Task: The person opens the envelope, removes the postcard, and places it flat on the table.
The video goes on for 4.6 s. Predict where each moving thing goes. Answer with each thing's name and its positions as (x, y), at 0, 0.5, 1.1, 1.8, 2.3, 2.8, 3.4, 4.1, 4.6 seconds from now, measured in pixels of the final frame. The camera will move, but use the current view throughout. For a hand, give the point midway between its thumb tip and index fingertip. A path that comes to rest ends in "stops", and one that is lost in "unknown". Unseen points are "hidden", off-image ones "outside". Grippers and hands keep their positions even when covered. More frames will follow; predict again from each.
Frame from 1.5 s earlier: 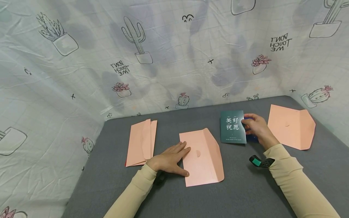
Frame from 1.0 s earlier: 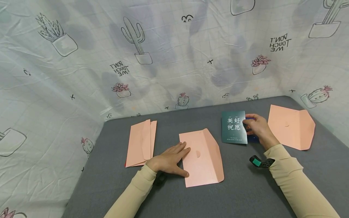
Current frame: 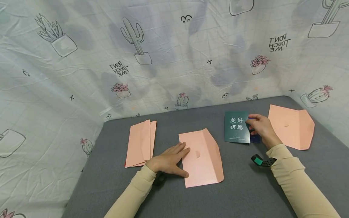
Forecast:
dark green postcard with white Chinese text: (237, 127) (239, 128) (241, 128) stops
right hand: (246, 118) (249, 118) (250, 119) (253, 120) (254, 120) (253, 121) (253, 121) (248, 117) (233, 119)

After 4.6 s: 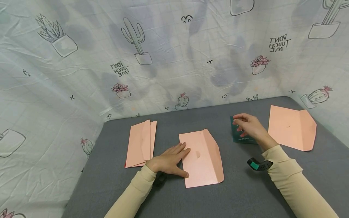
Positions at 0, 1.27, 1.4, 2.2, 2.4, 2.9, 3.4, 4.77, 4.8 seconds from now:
pink envelope: (200, 159) (200, 159) (200, 158) (200, 159) (200, 159) (200, 158) (202, 156) (212, 137) (213, 136)
right hand: (233, 119) (210, 138) (209, 140) (208, 143) (208, 143) (209, 141) (210, 140) (226, 120) (226, 120)

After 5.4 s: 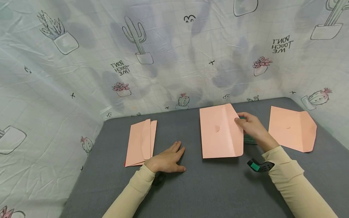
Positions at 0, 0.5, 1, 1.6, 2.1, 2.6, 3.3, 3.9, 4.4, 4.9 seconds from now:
pink envelope: (220, 131) (229, 127) (240, 123) (250, 118) (255, 116) (260, 116) (268, 119) (269, 123) (270, 125) (269, 127)
right hand: (236, 116) (246, 112) (257, 109) (272, 107) (278, 106) (286, 108) (294, 114) (296, 117) (299, 120) (295, 124)

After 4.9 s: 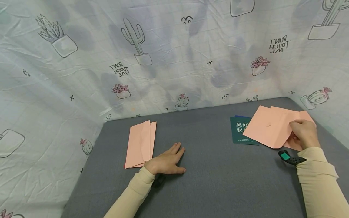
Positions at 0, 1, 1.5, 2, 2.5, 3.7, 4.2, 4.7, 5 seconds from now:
right hand: (294, 124) (276, 105) (262, 110) (248, 114) (233, 119) (218, 129) stops

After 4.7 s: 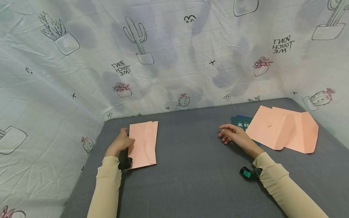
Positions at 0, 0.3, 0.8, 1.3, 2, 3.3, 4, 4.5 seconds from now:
pink envelope: (142, 145) (144, 144) (146, 143) (153, 139) (173, 144) (192, 157) (194, 159) (195, 159)
left hand: (126, 135) (128, 134) (132, 131) (140, 127) (161, 132) (179, 144) (180, 147) (187, 157)

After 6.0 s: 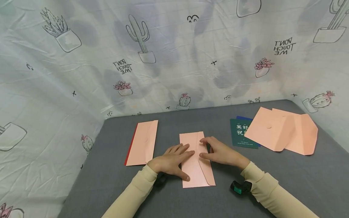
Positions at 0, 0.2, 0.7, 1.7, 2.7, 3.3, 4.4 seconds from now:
right hand: (199, 149) (197, 152) (194, 158) (196, 158) (198, 156) (202, 154) (213, 151)

